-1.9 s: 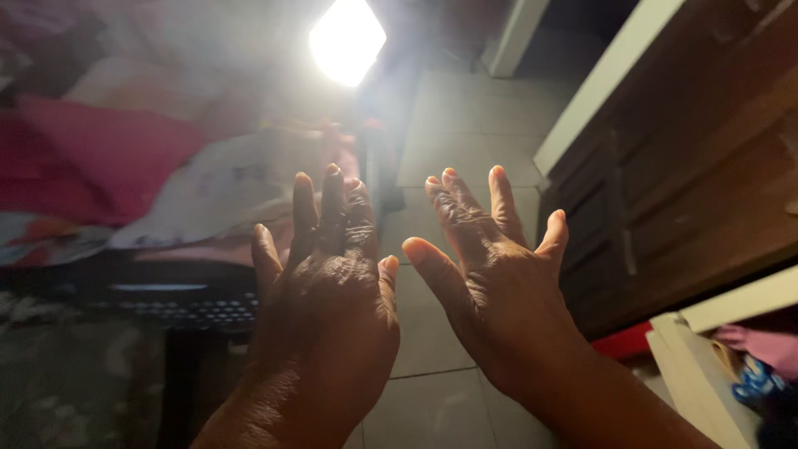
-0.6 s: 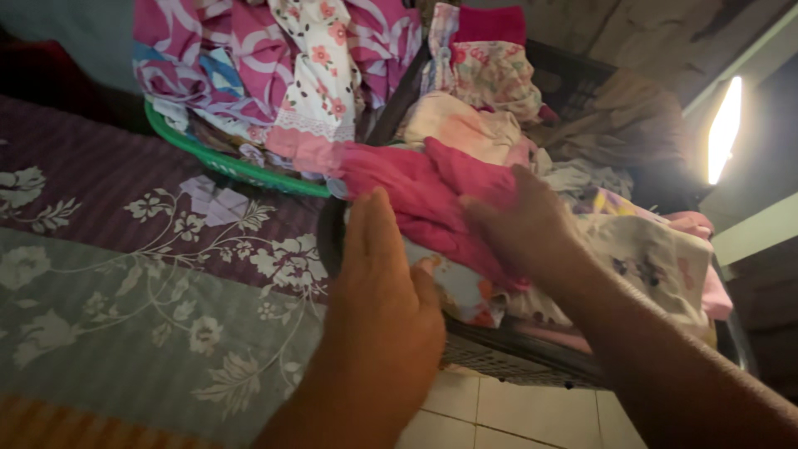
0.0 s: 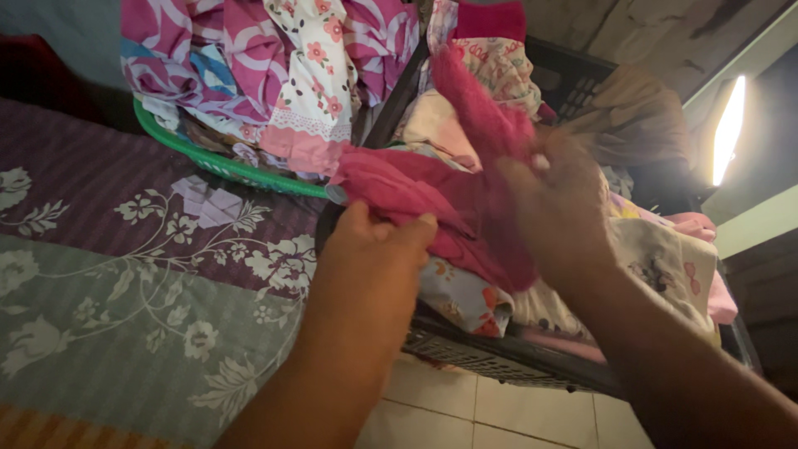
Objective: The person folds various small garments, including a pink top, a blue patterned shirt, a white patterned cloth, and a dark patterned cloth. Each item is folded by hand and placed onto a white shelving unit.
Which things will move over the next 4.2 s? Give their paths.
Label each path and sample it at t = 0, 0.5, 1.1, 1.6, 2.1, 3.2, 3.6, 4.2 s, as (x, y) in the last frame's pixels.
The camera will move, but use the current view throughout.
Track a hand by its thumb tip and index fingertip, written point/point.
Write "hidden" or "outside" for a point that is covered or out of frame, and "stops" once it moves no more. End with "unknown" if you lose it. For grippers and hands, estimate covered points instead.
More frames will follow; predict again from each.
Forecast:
pink top with white collar: (455, 200) (403, 179) (392, 191) (464, 188) (603, 203) outside outside outside
left hand: (433, 215)/(410, 212) (413, 209)/(423, 220) (354, 150)/(372, 142) (404, 95)/(435, 92) (522, 112)/(533, 113) outside outside outside
right hand: (506, 167)/(512, 156) (414, 251)/(413, 173) (406, 214)/(414, 174) (533, 183)/(494, 144) (689, 229)/(669, 178) outside outside outside

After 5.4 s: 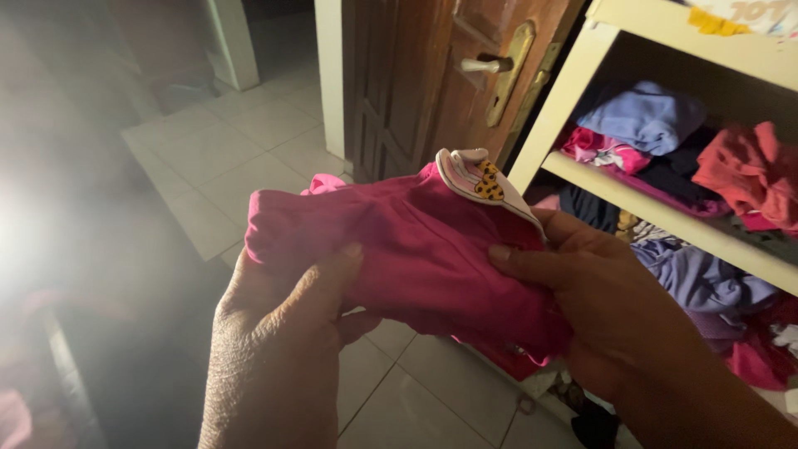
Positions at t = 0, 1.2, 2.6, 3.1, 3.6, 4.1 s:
pink top with white collar: (418, 256) (514, 214) (551, 225) (563, 222) (581, 218) (586, 223)
left hand: (344, 254)/(324, 217) (468, 187)/(473, 163) (502, 197)/(502, 174) (529, 209)/(531, 168) (542, 207)/(552, 164) (549, 202)/(553, 163)
right hand: (502, 246)/(487, 220) (593, 224)/(577, 204) (617, 251)/(617, 224) (639, 252)/(633, 232) (653, 254)/(640, 233) (660, 255)/(652, 238)

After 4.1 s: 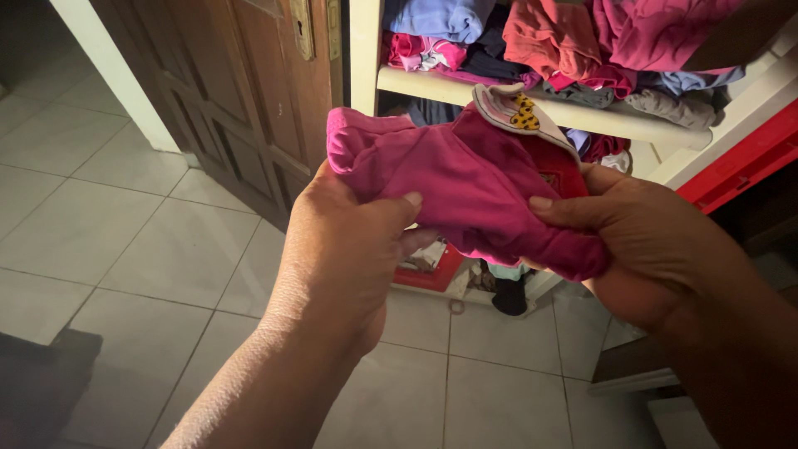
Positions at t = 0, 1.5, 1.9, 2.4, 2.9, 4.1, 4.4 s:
pink top with white collar: (469, 187) (577, 78) (621, 2) outside outside outside outside
left hand: (418, 190)/(410, 136) (514, 98)/(507, 61) (555, 33)/(549, 15) (501, 24)/(502, 6) (504, 18)/outside (372, 186)/(300, 127) (297, 271)/(212, 207)
right hand: (547, 194)/(536, 172) (616, 118)/(596, 104) (640, 53)/(627, 37) outside (550, 26)/outside (399, 137)/(417, 87) (331, 208)/(346, 138)

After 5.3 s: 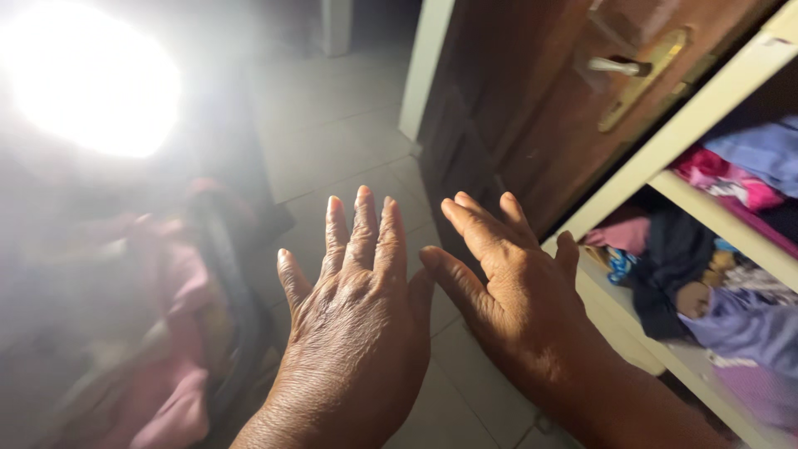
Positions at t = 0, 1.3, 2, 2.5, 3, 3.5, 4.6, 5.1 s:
left hand: (419, 277)/(380, 204) outside outside outside unknown
right hand: (425, 261)/(453, 203) outside outside outside outside outside outside/(22, 285) (32, 400)/(50, 283)

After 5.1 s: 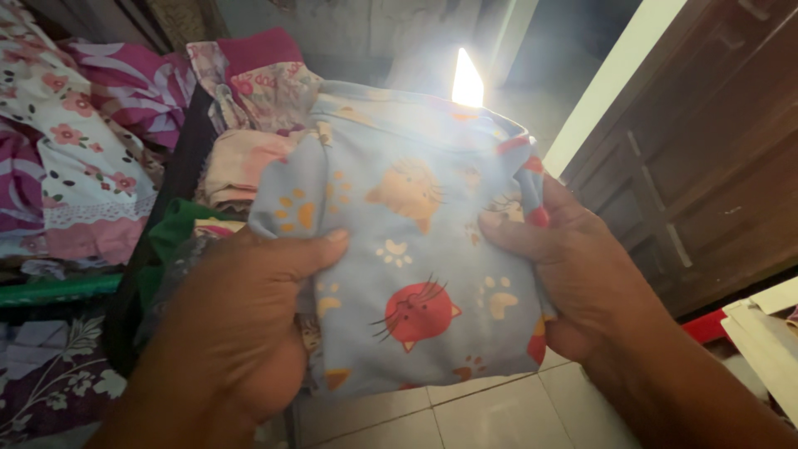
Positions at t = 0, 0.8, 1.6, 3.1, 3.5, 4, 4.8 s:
light blue cat-print shirt: (418, 247) (459, 248) (497, 247) (662, 266) (685, 266) (774, 277) outside
left hand: (336, 233)/(354, 206) (381, 230)/(393, 186) (424, 226)/(443, 203) (569, 236)/(558, 220) (598, 231)/(591, 224) (668, 244)/(659, 235) (790, 230)/(777, 228)
right hand: (486, 222)/(479, 166) (522, 226)/(519, 172) (554, 234)/(552, 180) (711, 260)/(693, 220) (727, 259)/(709, 224) (795, 279)/(773, 240) outside

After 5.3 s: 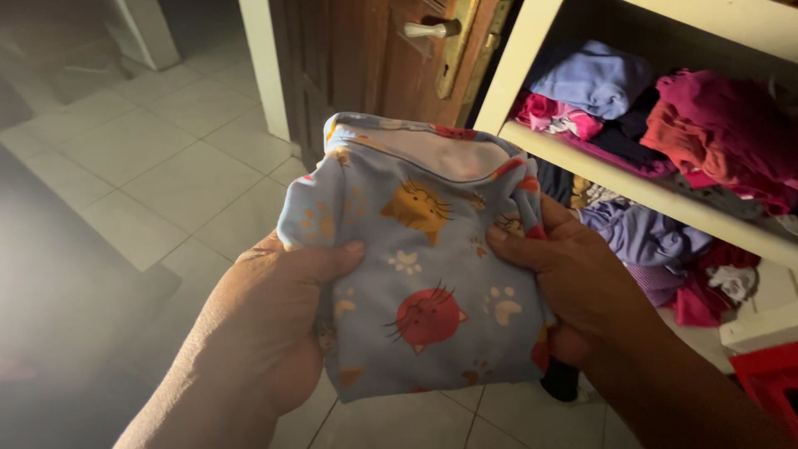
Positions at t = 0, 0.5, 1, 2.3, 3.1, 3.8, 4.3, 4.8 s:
light blue cat-print shirt: (426, 259) (434, 226) (441, 220) (592, 69) (572, 77) (570, 48) stops
left hand: (357, 239)/(370, 215) (372, 207)/(387, 189) (388, 196)/(402, 179) (535, 93)/(548, 72) (537, 90)/(560, 64) (525, 103)/(526, 61) (467, 152)/(449, 105) (372, 234)/(336, 177)
right hand: (491, 228)/(483, 195) (503, 214)/(503, 186) (509, 212)/(511, 188) (626, 85)/(628, 70) (590, 49)/(595, 42) (557, 78)/(571, 44) (495, 128)/(518, 90) (394, 216)/(419, 163)

